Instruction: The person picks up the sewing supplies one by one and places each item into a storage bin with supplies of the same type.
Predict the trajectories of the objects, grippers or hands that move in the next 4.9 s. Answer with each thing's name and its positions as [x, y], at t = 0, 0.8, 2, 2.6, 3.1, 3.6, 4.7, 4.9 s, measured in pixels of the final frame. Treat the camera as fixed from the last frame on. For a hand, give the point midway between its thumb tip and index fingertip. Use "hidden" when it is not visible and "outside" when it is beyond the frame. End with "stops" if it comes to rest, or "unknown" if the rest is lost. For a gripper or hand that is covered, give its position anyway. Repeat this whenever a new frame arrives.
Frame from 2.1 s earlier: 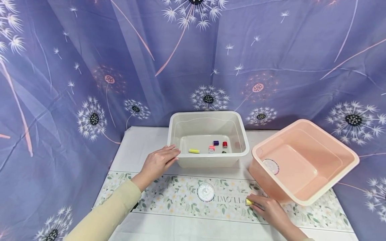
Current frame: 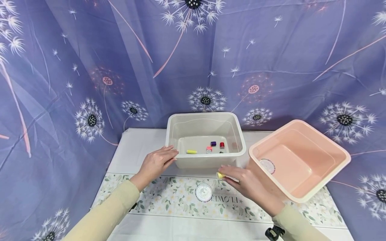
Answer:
small yellow thread spool: [221, 175] [215, 156] [214, 130] [216, 126] [213, 128] [209, 129] [203, 137] [203, 137]
right hand: [223, 176] [218, 157] [215, 130] [218, 127] [215, 129] [211, 130] [218, 132] [219, 132]

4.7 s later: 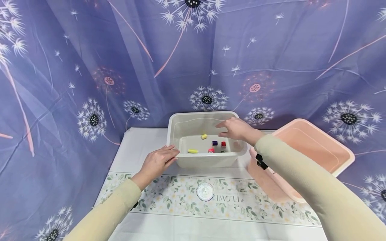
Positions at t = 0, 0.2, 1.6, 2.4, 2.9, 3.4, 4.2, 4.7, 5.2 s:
left hand: [180, 156] [180, 156] [180, 156] [181, 156] [182, 155] [181, 159] [186, 171] [188, 177] [192, 183]
right hand: [219, 132] [220, 132] [233, 136] [245, 147] [255, 156] [264, 163] [275, 169] [275, 172] [278, 178]

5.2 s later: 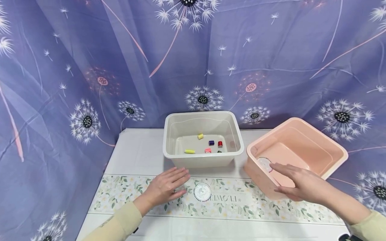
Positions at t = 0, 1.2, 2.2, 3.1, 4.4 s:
left hand: [190, 184] [194, 191] [196, 193] [201, 192] [205, 191]

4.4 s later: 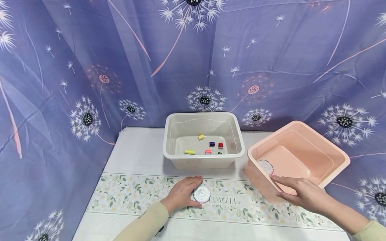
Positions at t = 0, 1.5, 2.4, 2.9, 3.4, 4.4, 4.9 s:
left hand: [204, 193] [206, 190] [206, 188] [205, 189] [205, 188] [206, 187] [208, 186]

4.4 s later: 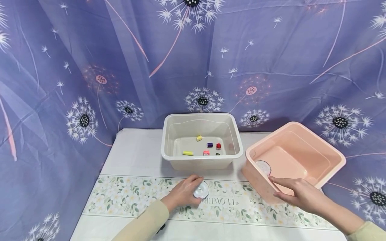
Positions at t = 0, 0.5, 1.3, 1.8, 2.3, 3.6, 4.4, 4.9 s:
round white wheel of sewing pins: [201, 190] [203, 188] [215, 184] [226, 174] [236, 161] [248, 151] [254, 149] [261, 149]
left hand: [204, 188] [207, 187] [219, 182] [231, 173] [239, 159] [253, 149] [257, 148] [265, 147]

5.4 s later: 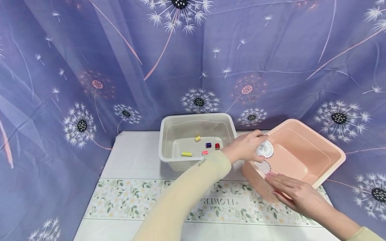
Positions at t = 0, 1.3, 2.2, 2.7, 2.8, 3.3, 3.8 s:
round white wheel of sewing pins: [264, 149] [269, 154] [262, 168] stops
left hand: [269, 147] [274, 153] [271, 150] [268, 152] [268, 153] [263, 155] [249, 160]

